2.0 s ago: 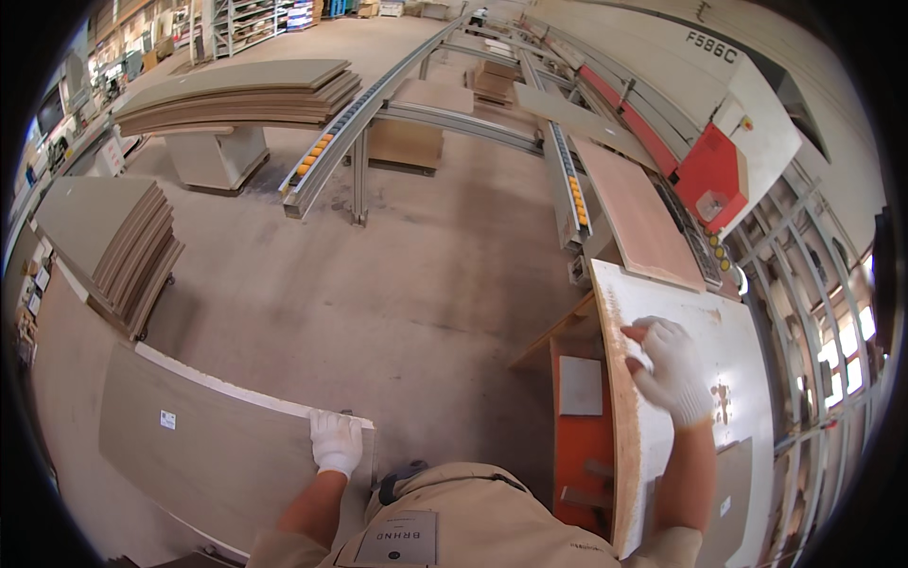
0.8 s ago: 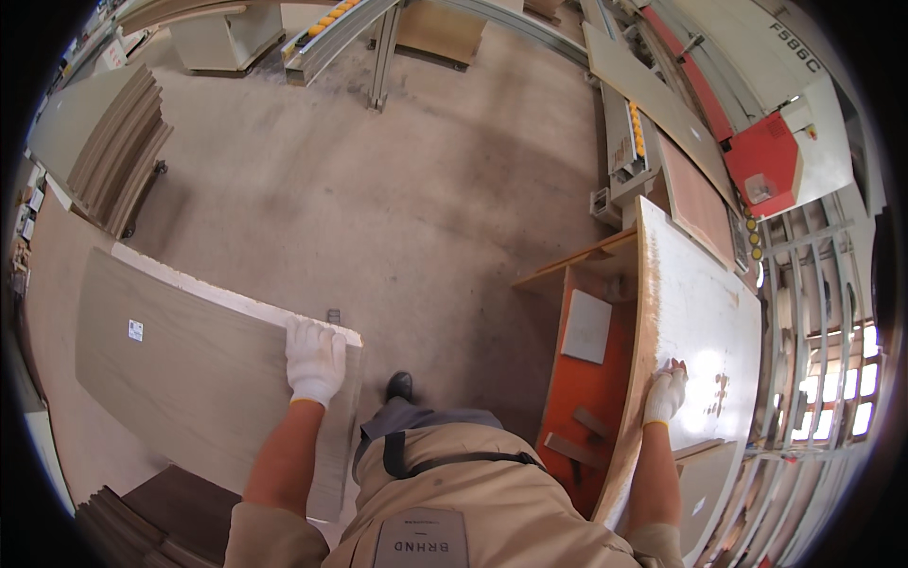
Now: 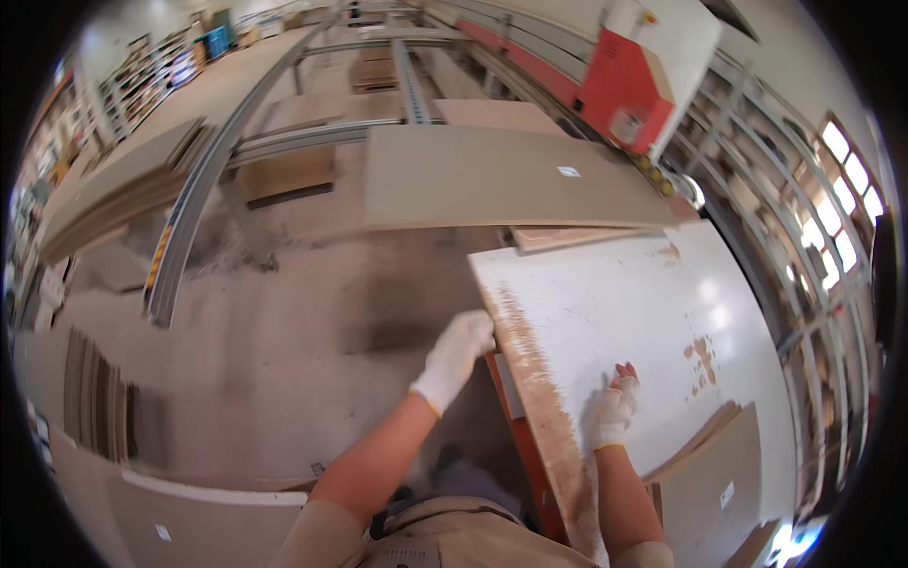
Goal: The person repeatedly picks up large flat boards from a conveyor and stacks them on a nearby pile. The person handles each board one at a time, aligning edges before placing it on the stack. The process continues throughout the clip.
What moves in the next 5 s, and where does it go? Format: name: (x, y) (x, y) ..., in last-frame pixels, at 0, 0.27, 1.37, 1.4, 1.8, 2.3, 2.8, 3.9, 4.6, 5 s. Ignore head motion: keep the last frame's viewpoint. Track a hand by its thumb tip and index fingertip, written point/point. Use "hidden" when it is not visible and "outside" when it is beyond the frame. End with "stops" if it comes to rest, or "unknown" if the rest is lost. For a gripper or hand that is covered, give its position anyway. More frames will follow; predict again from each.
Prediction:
large grey-brown board with label: (518, 177) (554, 193) (494, 273) (483, 283) (373, 359) (280, 532) (229, 552) (219, 563) (194, 539) (194, 539)
left hand: (473, 327)/(473, 321) (488, 249)/(496, 256) (416, 324)/(429, 314) (415, 334)/(426, 322) (372, 509)/(372, 486) outside outside outside (308, 489)/(284, 475) (432, 344)/(429, 331)
right hand: (625, 380)/(626, 363) (604, 392)/(610, 380) (677, 274)/(674, 279) (678, 274)/(675, 278) (656, 218)/(656, 223) (459, 304)/(465, 306) (365, 431)/(366, 439) (365, 525)/(365, 513) (574, 350)/(576, 341) (565, 383)/(565, 361)

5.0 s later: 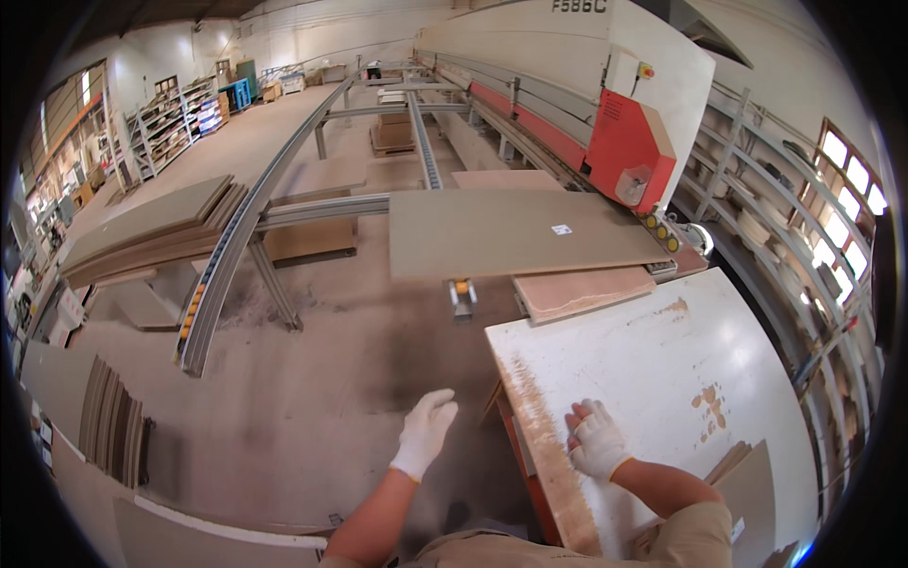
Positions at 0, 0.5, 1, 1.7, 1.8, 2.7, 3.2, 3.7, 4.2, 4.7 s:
large grey-brown board with label: (525, 231) (538, 242) (532, 245) (526, 316) (520, 324) (328, 524) outside outside outside outside
left hand: (450, 407)/(448, 395) (464, 298)/(472, 305) (492, 275)/(497, 282) (421, 358)/(436, 354) (415, 371)/(430, 366) outside outside outside outside outside
right hand: (573, 439)/(574, 419) (568, 443)/(568, 431) (566, 445)/(564, 430) (681, 337)/(677, 345) (685, 342)/(679, 351) (588, 281)/(589, 288) (445, 400)/(460, 406) (363, 512)/(366, 519) (365, 546)/(365, 542) (314, 530)/(319, 522)

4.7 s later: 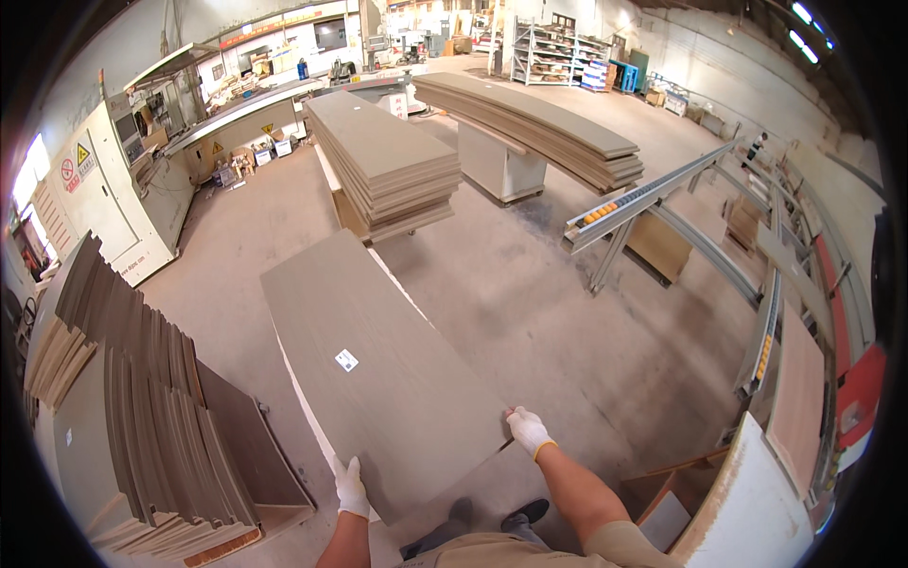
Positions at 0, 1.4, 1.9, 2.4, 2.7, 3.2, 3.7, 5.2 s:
large grey-brown board with label: (380, 369) (387, 379) (424, 373) stops
large grey-brown board with label: (792, 273) (792, 273) (792, 273) (792, 273) (792, 273) (836, 400) (830, 407) (439, 437)
left hand: (352, 460)/(340, 448) (340, 468)/(357, 458) (343, 453)/(323, 440) (627, 466)/(630, 454) (732, 415)/(730, 424) (762, 384)/(759, 385) (728, 406)/(728, 409) (370, 417)/(381, 410)
right hand: (507, 413)/(509, 413) (491, 407)/(494, 419) (531, 431)/(531, 420) (725, 514)/(734, 508) (713, 519)/(723, 515) (715, 515)/(721, 509) unknown

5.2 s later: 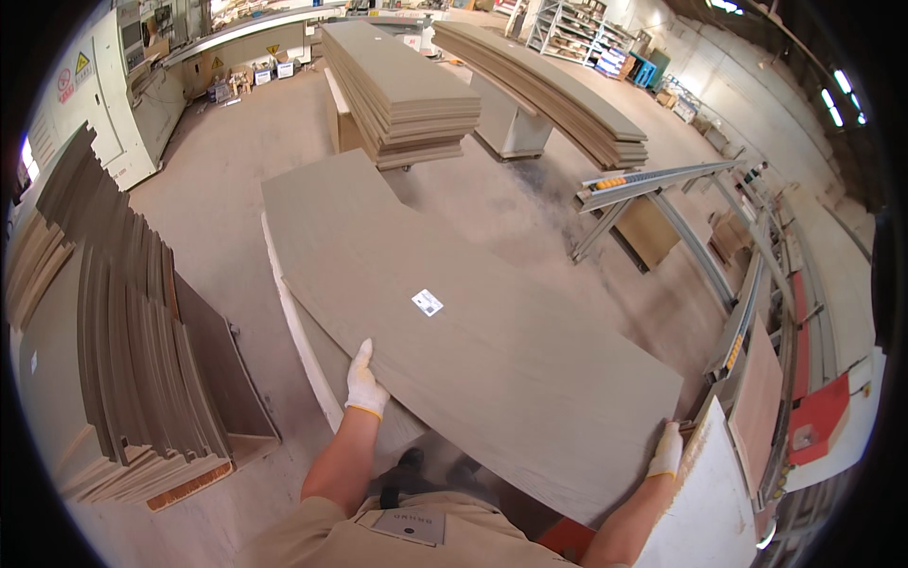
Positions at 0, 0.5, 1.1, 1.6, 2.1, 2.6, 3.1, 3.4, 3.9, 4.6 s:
large grey-brown board with label: (475, 355) (407, 307) (392, 299) (391, 301) (422, 349) (422, 349) (422, 349) (422, 349) (422, 349) hidden
stack of small grey-brown boards: outside outside outside outside outside outside outside outside outside (253, 448)
left hand: (368, 340)/(377, 335) (360, 331)/(353, 323) (345, 355)/(313, 346) (330, 367)/(316, 357) (490, 434)/(499, 397) outside/(527, 545) outside outside/(550, 563) (541, 561)/(556, 542) (77, 482)/(91, 470)
right hand: (669, 421)/(662, 422) (544, 389)/(542, 390) (513, 422)/(509, 421) (490, 370)/(503, 362) (657, 550)/(665, 534) unknown

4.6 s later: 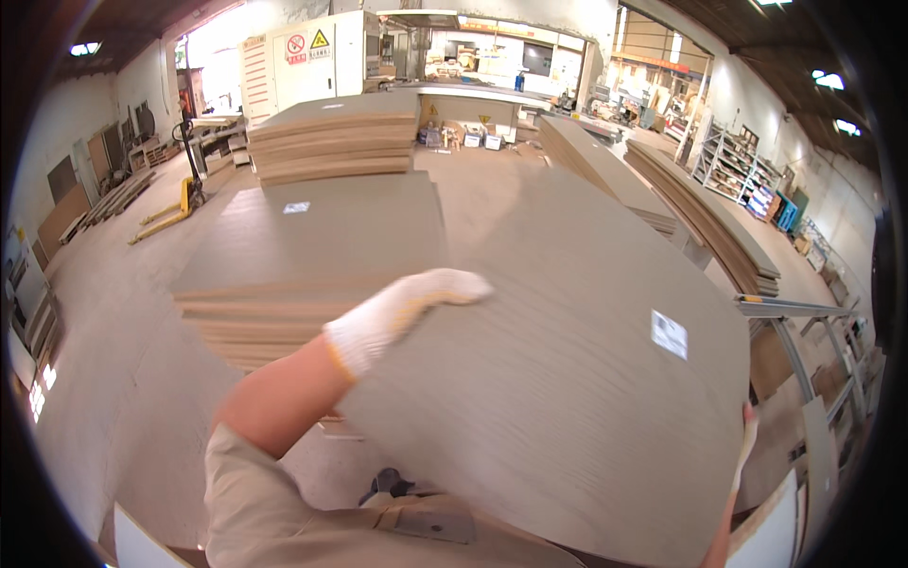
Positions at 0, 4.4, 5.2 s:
stack of small grey-brown boards: (567, 369) (234, 204) (234, 204)
large grey-brown board with label: hidden (704, 381) (627, 351)
left hand: (468, 294)/(487, 299) (664, 400)/(662, 399) (580, 332)/(571, 334)

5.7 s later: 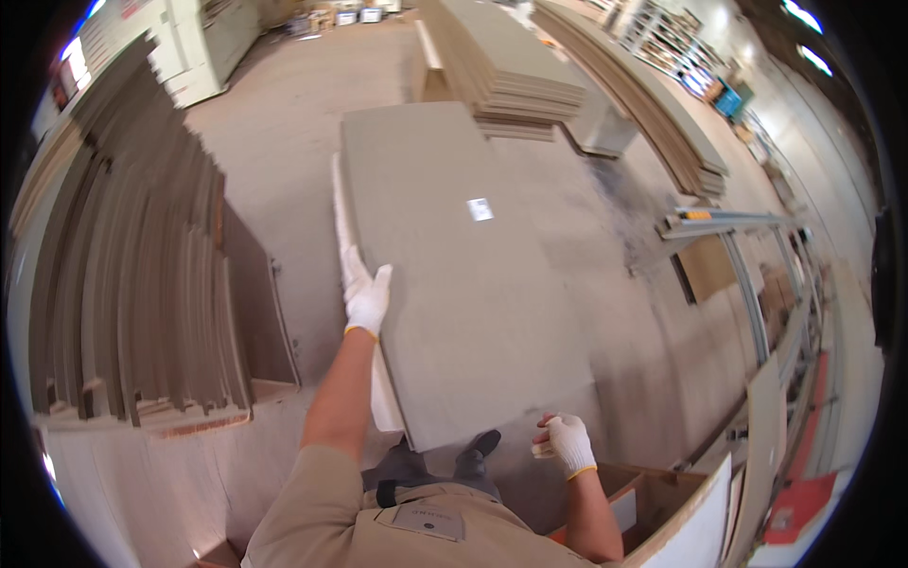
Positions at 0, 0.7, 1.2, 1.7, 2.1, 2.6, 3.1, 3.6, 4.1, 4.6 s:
large grey-brown board with label: (454, 270) (559, 280) (559, 280) (559, 280) (559, 280) (559, 280) (559, 280) hidden hidden hidden
large grey-brown board with label: (759, 454) (759, 454) (789, 469) (803, 479) (734, 452) (666, 402) (525, 324) (470, 273) (432, 256) (416, 287)
left hand: (386, 270)/(351, 249) (583, 396)/(593, 382) (738, 439)/(730, 442) (729, 431)/(726, 431) (667, 426)/(666, 427) (590, 428)/(594, 420) (445, 287)/(448, 283) (418, 286)/(395, 270) (390, 273)/(360, 250) (395, 354)/(354, 328)
right hand: (551, 416)/(543, 416) (678, 531)/(683, 530) (674, 530)/(681, 529) outside outside (725, 515)/(720, 514) (692, 435)/(688, 430) (611, 381)/(605, 385) (572, 399)/(564, 402) (571, 368)/(580, 345)

